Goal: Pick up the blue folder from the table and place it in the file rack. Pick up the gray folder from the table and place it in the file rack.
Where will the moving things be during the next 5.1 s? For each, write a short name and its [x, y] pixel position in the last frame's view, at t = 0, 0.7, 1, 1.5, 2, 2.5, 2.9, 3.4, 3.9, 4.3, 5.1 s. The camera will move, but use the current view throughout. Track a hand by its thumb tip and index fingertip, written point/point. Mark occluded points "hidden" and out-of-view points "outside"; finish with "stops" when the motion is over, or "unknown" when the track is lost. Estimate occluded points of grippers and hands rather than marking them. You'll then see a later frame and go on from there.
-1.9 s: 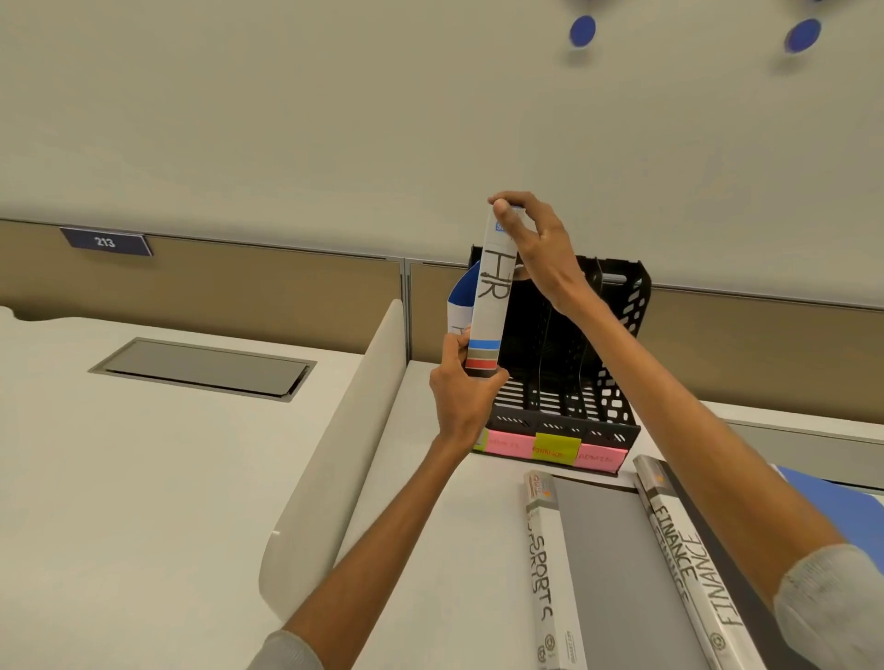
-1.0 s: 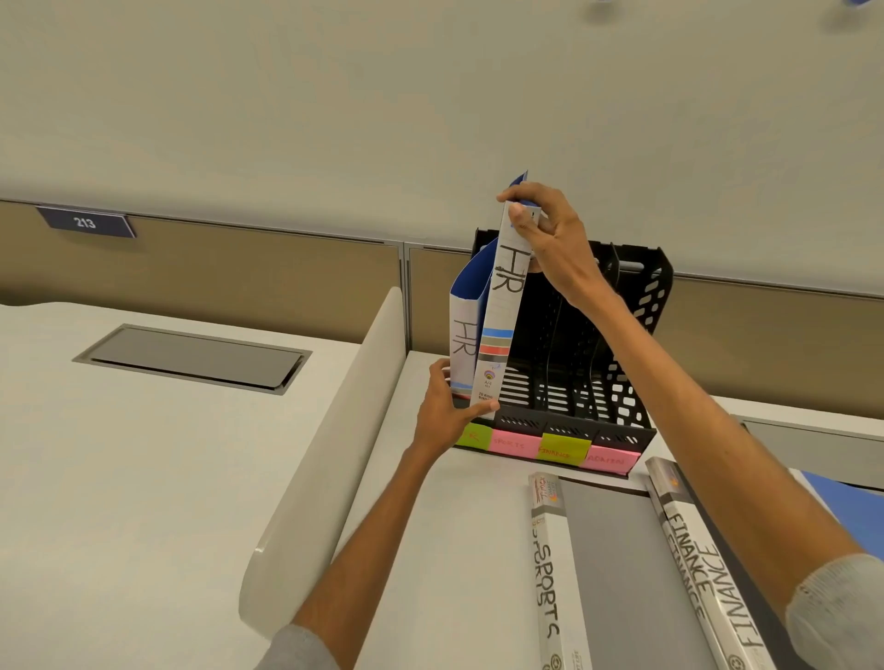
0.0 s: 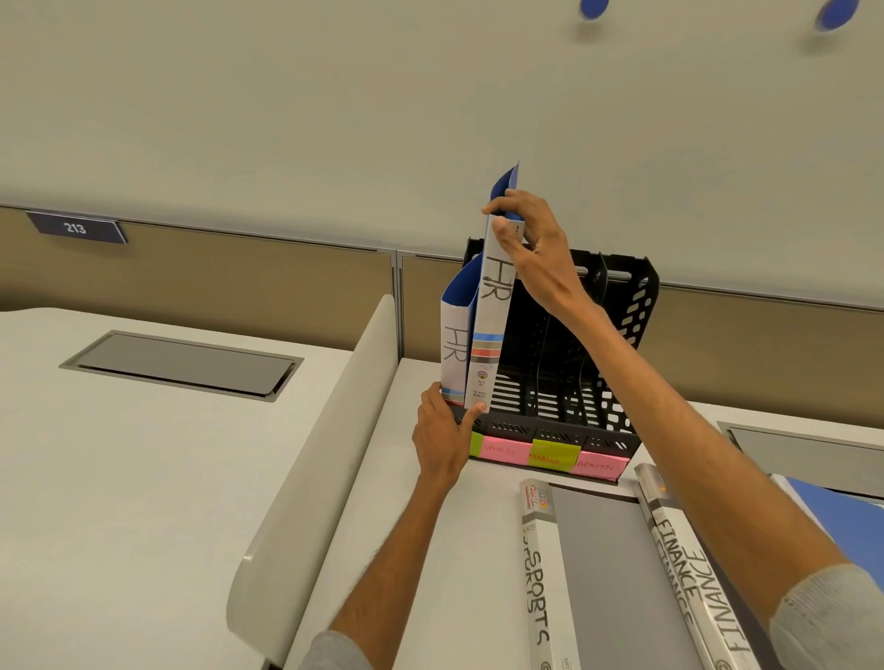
blue HR folder: [493, 304] [500, 303] [501, 301] [503, 305] [501, 311] [493, 313] [479, 329] [480, 340] [483, 333] stops
left hand: [481, 402]/[444, 386] [478, 400]/[446, 400] [477, 398]/[445, 399] [498, 398]/[441, 389] [492, 399]/[443, 389] [491, 399]/[442, 392] [504, 421]/[439, 393] [497, 438]/[439, 396] [480, 470]/[452, 442] [552, 559]/[513, 569] outside/[543, 633]
right hand: [496, 224]/[489, 216] [515, 221]/[502, 217] [514, 222]/[501, 218] [524, 231]/[510, 223] [506, 241]/[503, 233] [498, 223]/[489, 230] [465, 250]/[456, 261] [468, 285]/[465, 278] [548, 361]/[550, 344] [608, 543]/[615, 526] [615, 648]/[617, 595]

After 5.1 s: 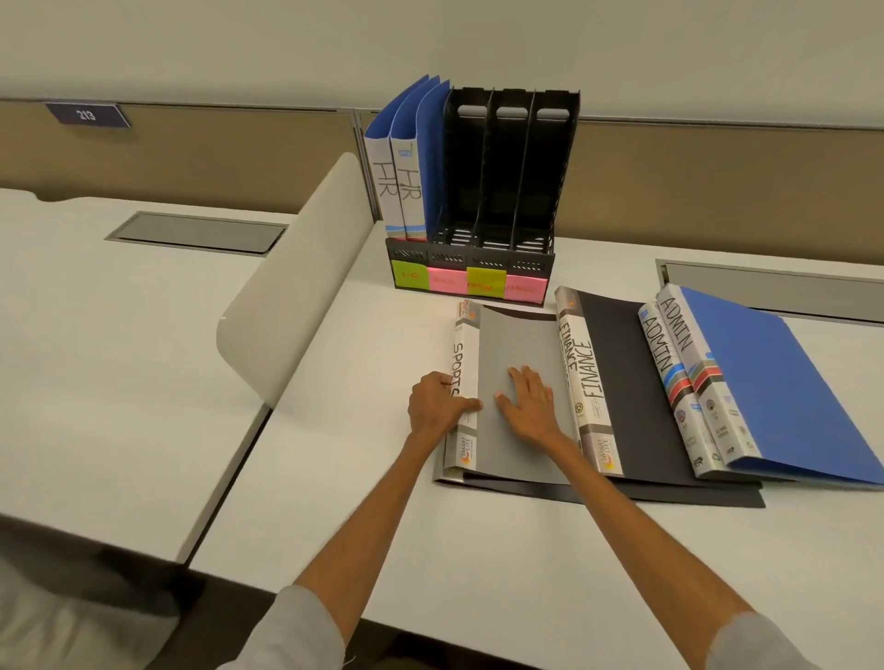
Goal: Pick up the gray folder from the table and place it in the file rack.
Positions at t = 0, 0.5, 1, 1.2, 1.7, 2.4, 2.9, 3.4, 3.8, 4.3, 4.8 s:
gray SPORTS folder: [508, 390] [517, 365] [522, 325] [523, 295] [525, 258] [444, 170] [441, 145] [448, 146] [439, 150] [430, 176] [439, 176]
left hand: [484, 404]/[451, 385] [514, 360]/[489, 340] [534, 320]/[513, 297] [545, 306]/[520, 278] [539, 301]/[516, 273] [462, 216]/[430, 179] [454, 193]/[434, 164] [439, 237]/[431, 227] [434, 225]/[429, 230] [437, 263]/[423, 250] [430, 299]/[418, 293]
right hand: [501, 394]/[514, 367] [521, 358]/[527, 342] [537, 304]/[539, 296] [552, 240]/[550, 230] [541, 113]/[539, 103] outside outside [437, 29]/[435, 30] [418, 48]/[421, 41] [419, 131]/[419, 127] [451, 151]/[457, 121]

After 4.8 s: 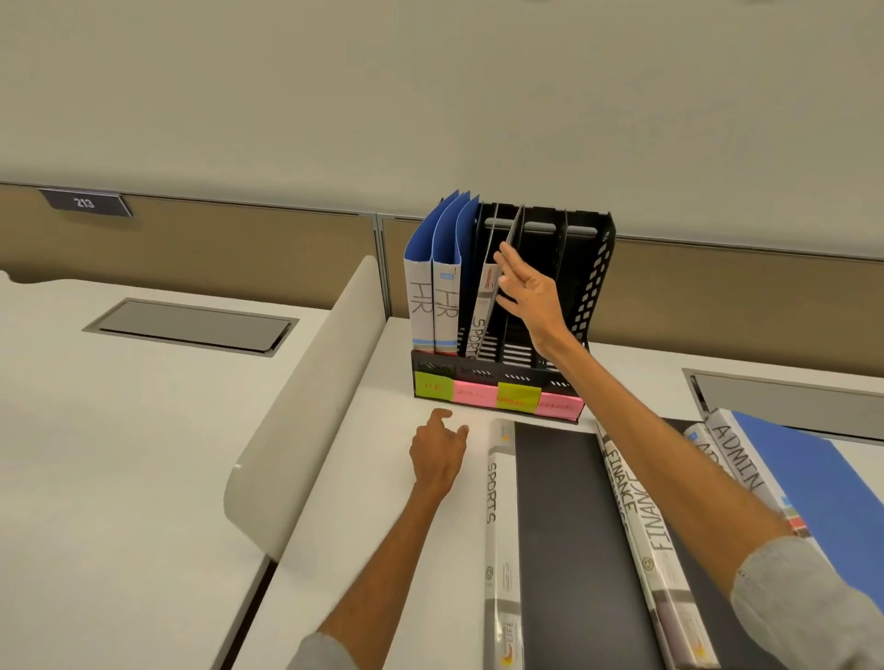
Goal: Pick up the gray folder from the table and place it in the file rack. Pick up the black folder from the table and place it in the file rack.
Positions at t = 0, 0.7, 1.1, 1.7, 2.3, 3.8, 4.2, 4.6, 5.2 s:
black SPORTS folder: [562, 539] [562, 539] [562, 539] [562, 539] [559, 520] [518, 276] [520, 223] [498, 256] [497, 264]
left hand: [464, 424]/[448, 415] [473, 467]/[460, 453] [507, 507]/[476, 522] [533, 561]/[487, 528] [537, 525]/[502, 494] [541, 354]/[518, 302] [526, 289]/[511, 248] [490, 348]/[479, 324] [482, 345]/[466, 367]
right hand: [502, 280]/[505, 249] [499, 349]/[506, 321] [521, 476]/[525, 449] [523, 529]/[523, 481] [530, 483]/[540, 446] [568, 145]/[563, 116] [567, 74]/[566, 44] [512, 143]/[511, 125] [504, 156]/[511, 131]

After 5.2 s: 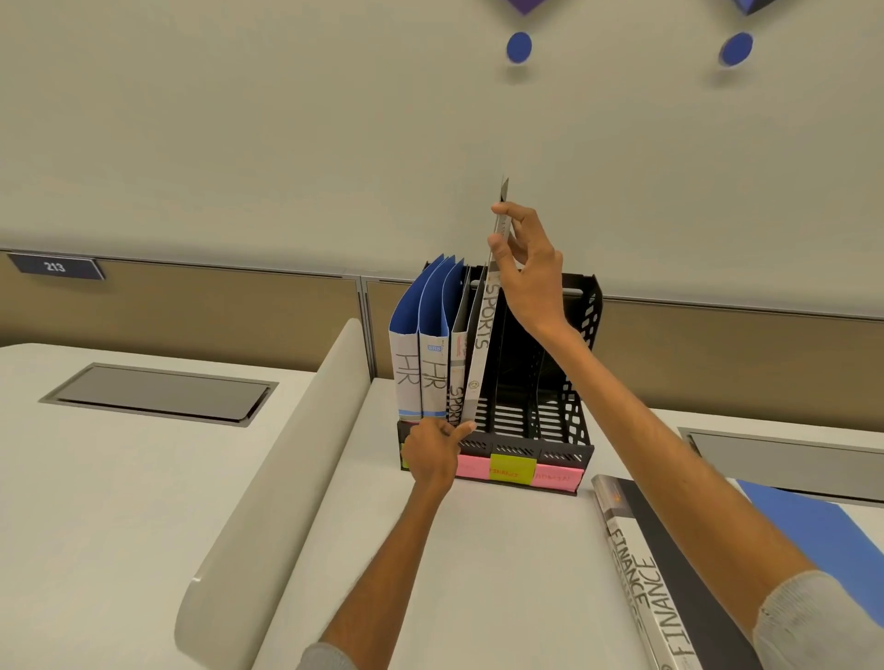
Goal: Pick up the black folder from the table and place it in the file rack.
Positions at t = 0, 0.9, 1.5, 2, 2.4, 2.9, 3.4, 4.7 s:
black SPORTS folder: [485, 329] [471, 362] [483, 352] stops
black FINANCE folder: [684, 583] [684, 583] [684, 583] [684, 583] [684, 583] [684, 583] [661, 597] [687, 479]
left hand: [472, 416]/[455, 439] [481, 451]/[456, 450] [526, 501]/[495, 489] [640, 583]/[604, 568] [746, 616]/[703, 591] [795, 645]/[732, 594] [725, 659]/[645, 625] [788, 588]/[747, 531]
right hand: [490, 233]/[496, 208] [469, 324]/[466, 294] [554, 402]/[574, 359] [693, 528]/[699, 500] [823, 591]/[830, 562] [857, 641]/[868, 611] [750, 647]/[748, 602] [786, 473]/[761, 450]

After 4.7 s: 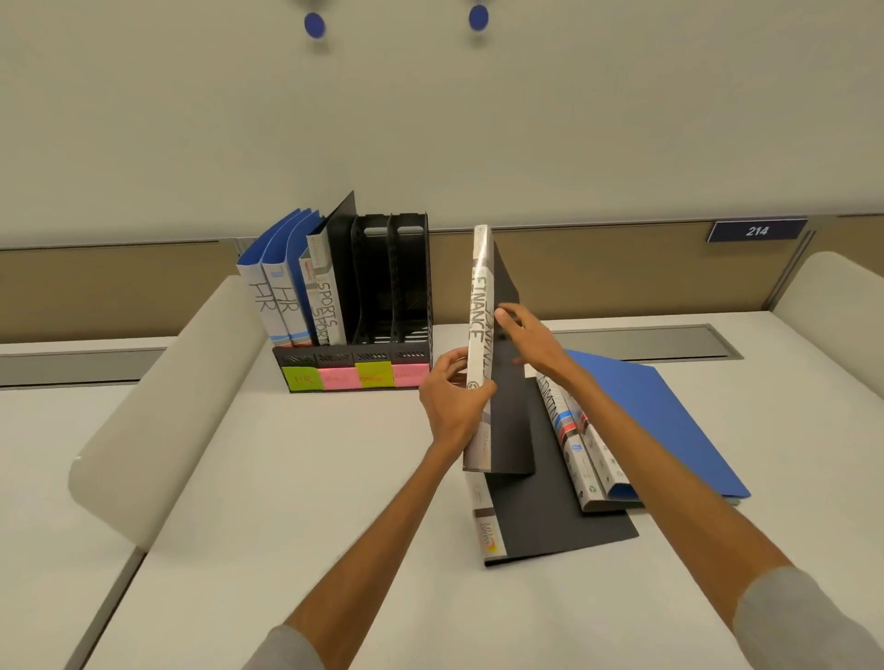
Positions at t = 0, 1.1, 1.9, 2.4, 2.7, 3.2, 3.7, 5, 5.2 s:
black FINANCE folder: [493, 352] [392, 277] [362, 258] [370, 253] [367, 253] [369, 258] [359, 262] [354, 277] [354, 277]
left hand: [495, 380]/[471, 350] [399, 330]/[367, 316] [363, 328]/[346, 311] [361, 339]/[346, 331] [358, 333]/[346, 348] [361, 333]/[355, 343] [362, 334]/[343, 338] [398, 404]/[391, 395] [435, 428]/[409, 426]
right hand: [498, 310]/[500, 306] [353, 153]/[350, 118] [322, 179]/[321, 151] [331, 176]/[330, 149] [328, 175]/[329, 148] [333, 176]/[330, 158] [330, 185]/[334, 176] [441, 363]/[449, 356] [472, 406]/[487, 388]

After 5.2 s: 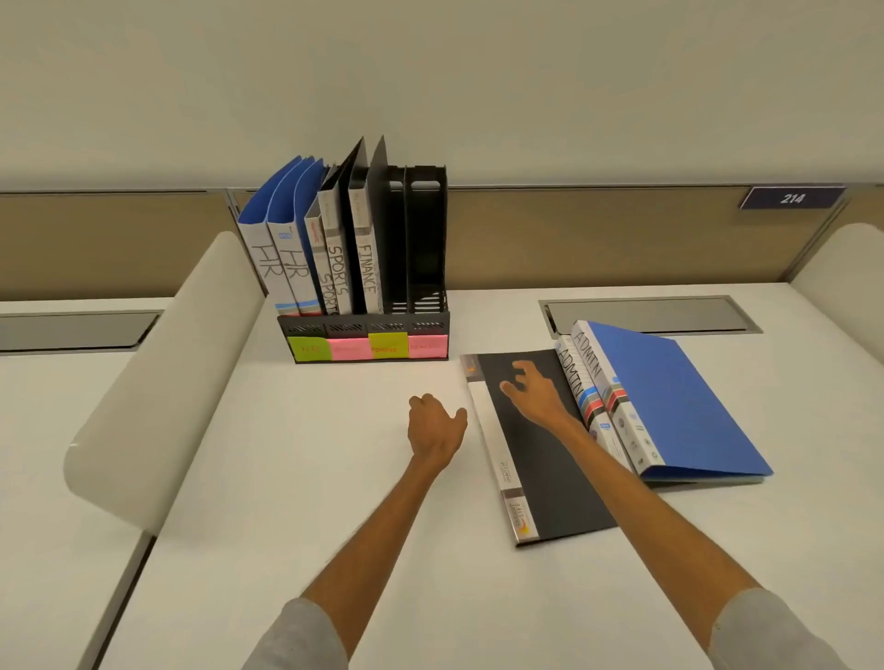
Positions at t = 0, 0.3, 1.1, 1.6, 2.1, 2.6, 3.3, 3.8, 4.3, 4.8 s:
black FINANCE folder: [539, 445] [539, 445] [533, 422] [520, 381] [479, 321] [433, 277] [400, 225] [394, 226] [395, 222] [395, 217]
left hand: [462, 407]/[433, 404] [509, 443]/[475, 450] [527, 449]/[512, 434] [523, 389]/[510, 371] [487, 370]/[475, 331] [432, 337]/[414, 297] [398, 290]/[375, 258] [392, 304]/[366, 284] [385, 338]/[371, 299] [380, 305]/[350, 306]
right hand: [503, 385]/[515, 365] [531, 432]/[539, 407] [542, 443]/[537, 421] [535, 353]/[537, 340] [496, 211]/[518, 186] [422, 127]/[435, 121] [370, 88]/[376, 68] [351, 94]/[358, 89] [360, 98]/[366, 81] [362, 103]/[366, 84]

